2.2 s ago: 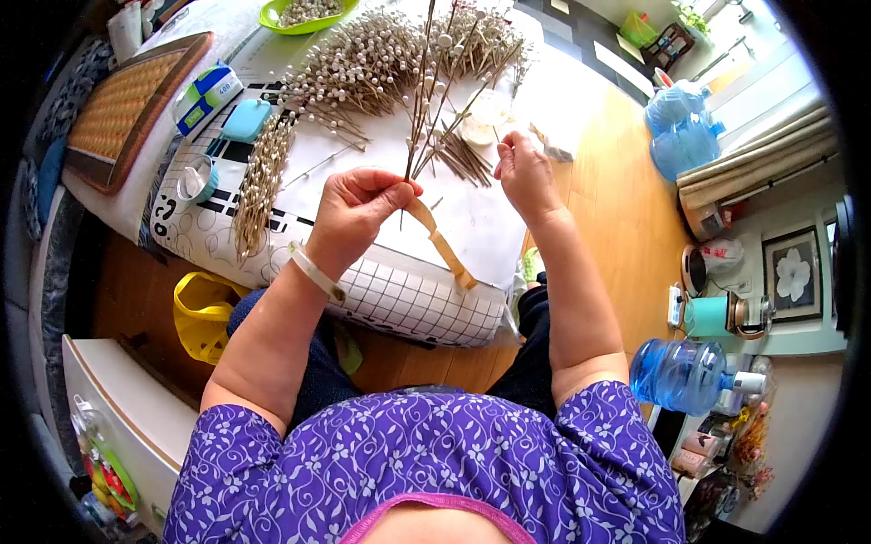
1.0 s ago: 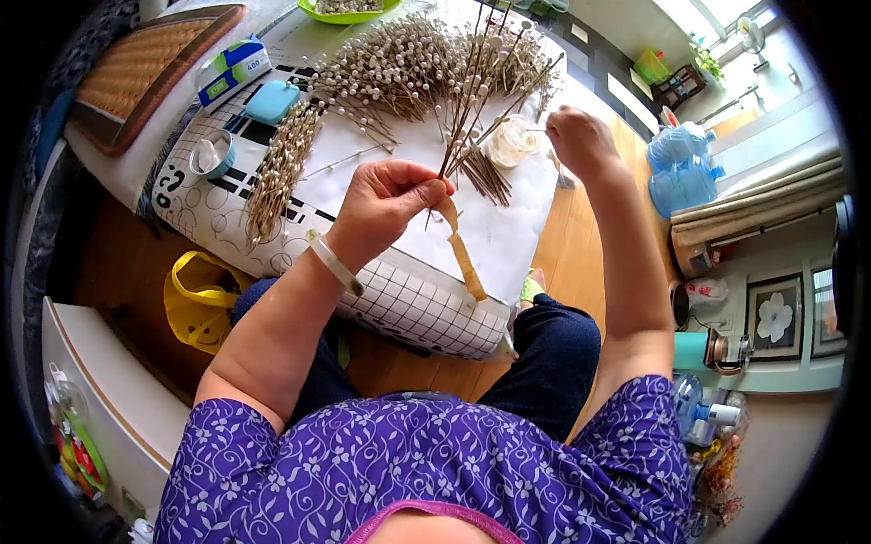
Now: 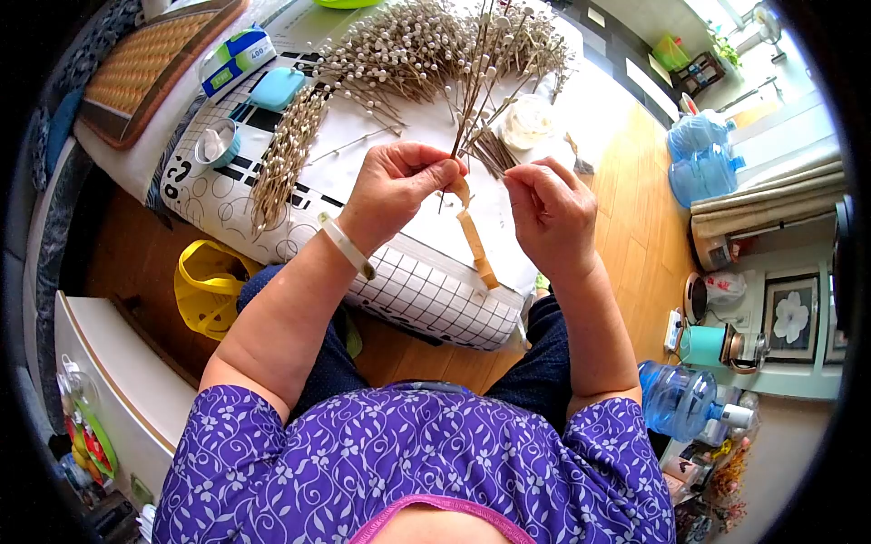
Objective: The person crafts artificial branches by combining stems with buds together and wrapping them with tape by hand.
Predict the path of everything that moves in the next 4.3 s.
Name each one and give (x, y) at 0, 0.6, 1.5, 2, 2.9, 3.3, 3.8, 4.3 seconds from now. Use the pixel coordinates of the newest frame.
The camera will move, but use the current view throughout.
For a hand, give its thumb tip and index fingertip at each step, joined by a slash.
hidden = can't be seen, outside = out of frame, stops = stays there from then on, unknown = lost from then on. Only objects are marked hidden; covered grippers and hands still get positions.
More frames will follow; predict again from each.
bunch of budded stems: (474, 92) (476, 93) (476, 93) (493, 107) (535, 150) (539, 155) (521, 156) (524, 153)
tan tape strip: (472, 238) (474, 238) (480, 237) (476, 248) (483, 256) (486, 259) (476, 257) (476, 254)
thin glue applicator stick: (495, 170) (491, 170) (566, 133) hidden hidden hidden hidden hidden
left hand: (452, 167)/(459, 164) (453, 166)/(460, 163) (453, 164)/(460, 165) (460, 180)/(468, 182) unknown
right hand: (517, 177)/(520, 181) (515, 181)/(517, 186) (579, 141)/(579, 146) (552, 144)/(541, 139) (529, 168)/(524, 170) (547, 159)/(541, 161) (501, 176)/(497, 180) (489, 175)/(487, 178)

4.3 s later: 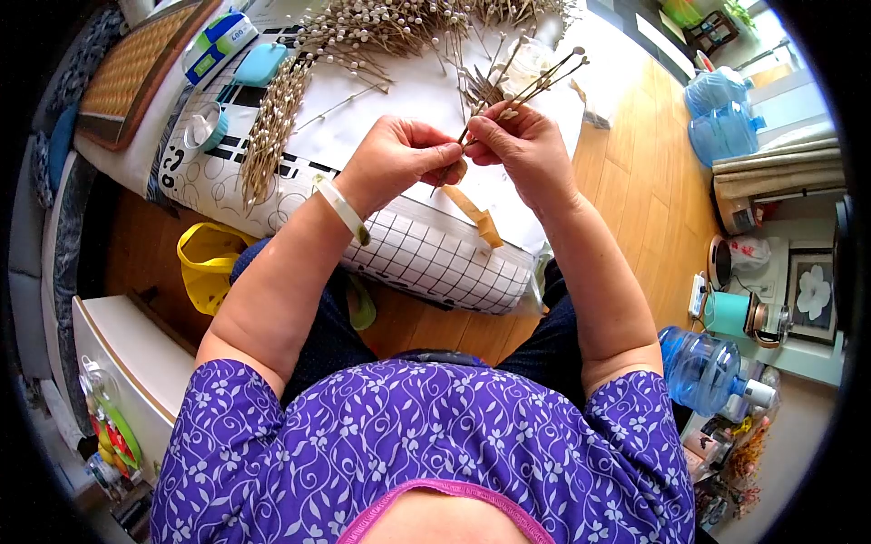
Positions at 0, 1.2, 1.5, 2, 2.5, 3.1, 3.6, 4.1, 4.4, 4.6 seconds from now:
bunch of budded stems: (514, 92) (518, 91) (493, 78) (496, 79) (507, 81) (520, 86) (500, 87) (508, 82) (500, 73) (501, 72)
left hand: (459, 147)/(464, 153) (451, 151)/(453, 146) (438, 134)/(448, 133) (433, 126)/(439, 124) (448, 140)/(454, 136) (448, 141)/(456, 143) (447, 140)/(448, 154) (449, 138)/(446, 144) (454, 140)/(454, 152) (454, 143)/(456, 160)
right hand: (476, 119)/(475, 123) (482, 110)/(481, 115) (475, 124)/(466, 112) (450, 128)/(444, 134) (467, 127)/(460, 138) (471, 120)/(463, 140) (461, 125)/(456, 140) (464, 127)/(458, 135) (461, 128)/(458, 139) (460, 132)/(458, 144)

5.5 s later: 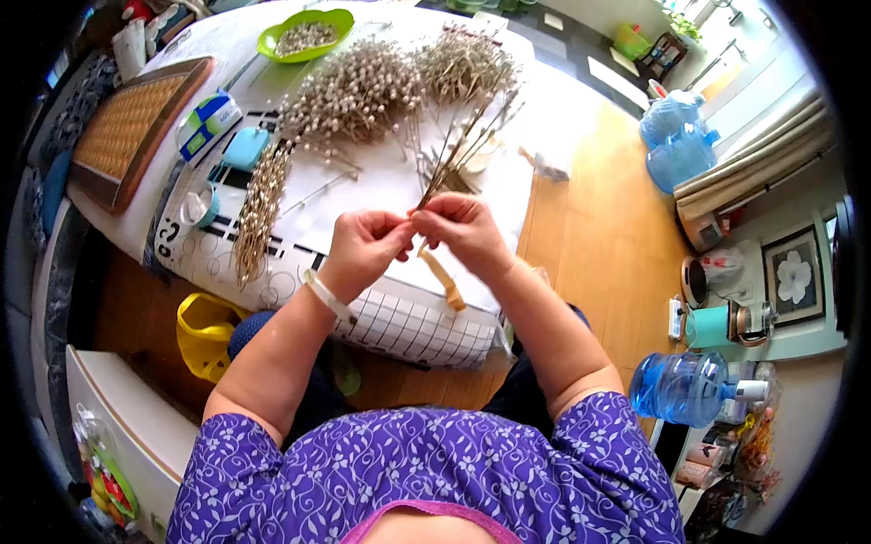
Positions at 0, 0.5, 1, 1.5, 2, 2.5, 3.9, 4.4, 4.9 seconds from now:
bunch of budded stems: (450, 158) (453, 164) (442, 168) (435, 165) (408, 168) (410, 168) (410, 170) (410, 163) (403, 164)
right hand: (419, 216)/(416, 220) (416, 217)/(416, 221) (419, 217)/(417, 219) (419, 215)/(419, 221) (406, 234)/(413, 233) (404, 231)/(408, 232) (406, 233)/(408, 237) (409, 237)/(407, 238) (407, 239)/(412, 243)

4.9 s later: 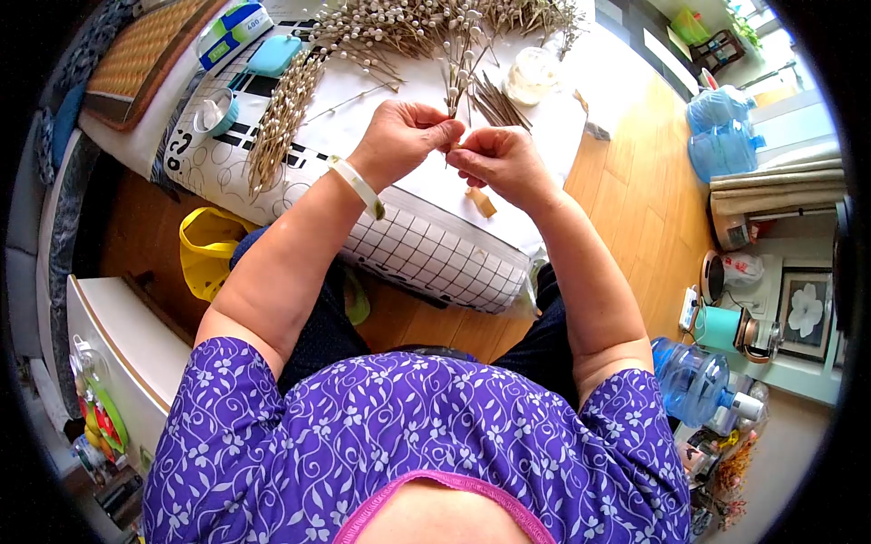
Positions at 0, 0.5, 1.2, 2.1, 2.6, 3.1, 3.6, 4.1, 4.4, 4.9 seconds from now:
bunch of budded stems: (459, 73) (455, 71) (444, 59) (489, 96) (462, 84) (456, 81) (470, 84) (470, 85) (460, 87) (464, 82)
tan tape strip: (480, 200) (476, 174) (464, 164) hidden hidden (483, 205) (489, 208) (491, 206) (493, 208) (502, 212)
left hand: (456, 126)/(461, 127) (453, 129)/(452, 132) (446, 119)/(442, 125) (475, 161)/(473, 161) (474, 146)/(471, 149) (469, 146)/(462, 150) (472, 144)/(465, 147) (476, 143)/(471, 145) (469, 144)/(458, 149) (467, 138)/(465, 142)
right hand: (453, 155)/(456, 162) (558, 195)/(555, 186) (465, 177)/(476, 177) (456, 185)/(456, 174) (456, 165)/(458, 174) (452, 166)/(455, 174) (460, 161)/(454, 166) (460, 164)/(457, 166) (457, 171)/(457, 172) (464, 167)/(462, 173)

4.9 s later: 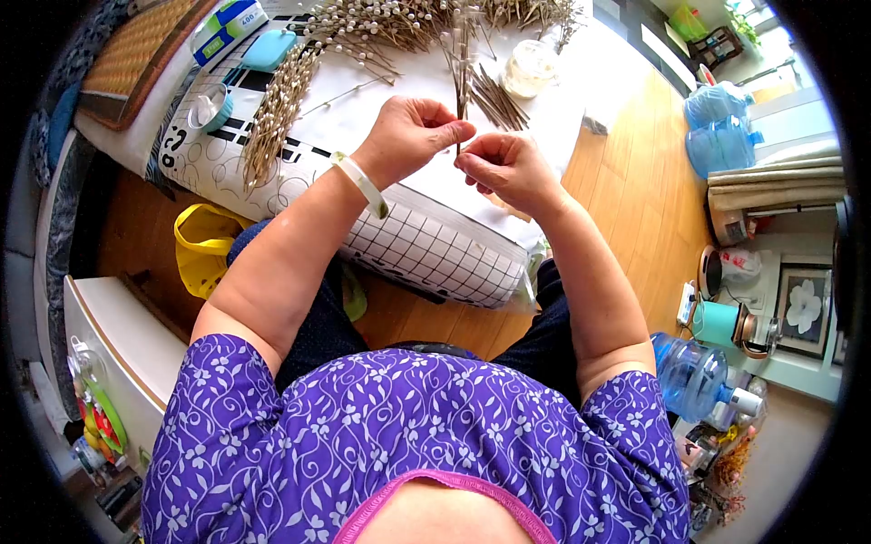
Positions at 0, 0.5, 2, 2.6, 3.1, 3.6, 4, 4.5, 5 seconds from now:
bunch of budded stems: (461, 73) (455, 75) (462, 73) (461, 71) (464, 79) (465, 69) (466, 71) (484, 78) (425, 43)
tan tape strip: (501, 205) (502, 207) hidden hidden (510, 211) (490, 201) (501, 188) (490, 189) (529, 179)
left hand: (465, 130)/(463, 135) (468, 134)/(461, 141) (465, 136)/(463, 140) (469, 137)/(463, 142) (470, 146)/(471, 146) (471, 141)/(472, 144) (472, 144)/(476, 146) (484, 160)/(486, 167) (449, 113)/(454, 120)
right hand: (462, 160)/(460, 166) (460, 163)/(459, 169) (459, 163)/(462, 170) (467, 161)/(461, 168) (470, 158)/(466, 169) (473, 156)/(478, 164) (506, 144)/(502, 154) (480, 130)/(479, 143) (533, 121)/(528, 126)

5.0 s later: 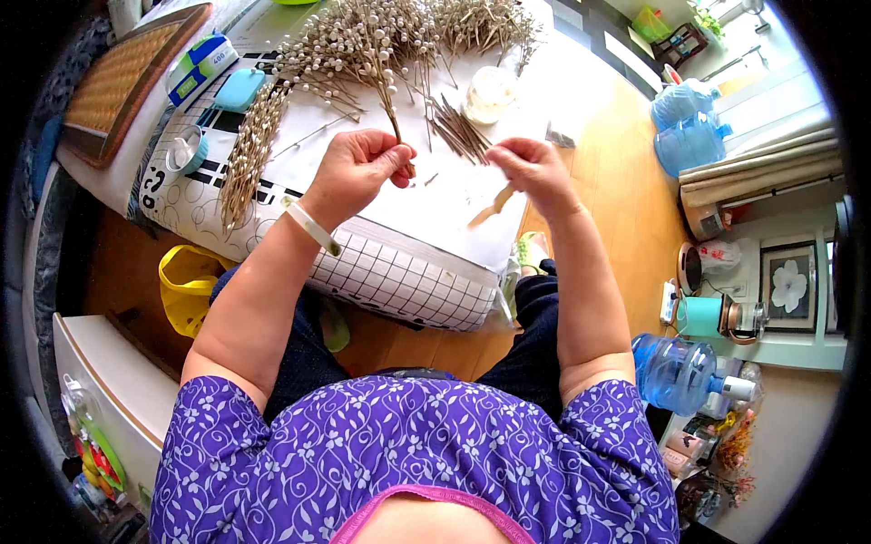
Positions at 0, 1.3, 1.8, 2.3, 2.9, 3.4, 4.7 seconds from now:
bunch of budded stems: (384, 84) (359, 84) (364, 83) (364, 83) (366, 85) (381, 79) (474, 106)
tan tape strip: (493, 207) (437, 204) (427, 218) (430, 218) (426, 213) hidden (476, 200)
left hand: (410, 151)/(416, 157) (396, 131)/(403, 141) (400, 135)/(405, 145) (402, 134)/(407, 143) (403, 134)/(408, 143) (412, 140)/(412, 151) (448, 181)/(452, 189)
right hand: (493, 150)/(489, 155) (446, 191)/(439, 186) (432, 189)/(425, 184) (438, 187)/(433, 180) (440, 184)/(436, 179) (534, 108)/(535, 109) (460, 136)/(457, 148)

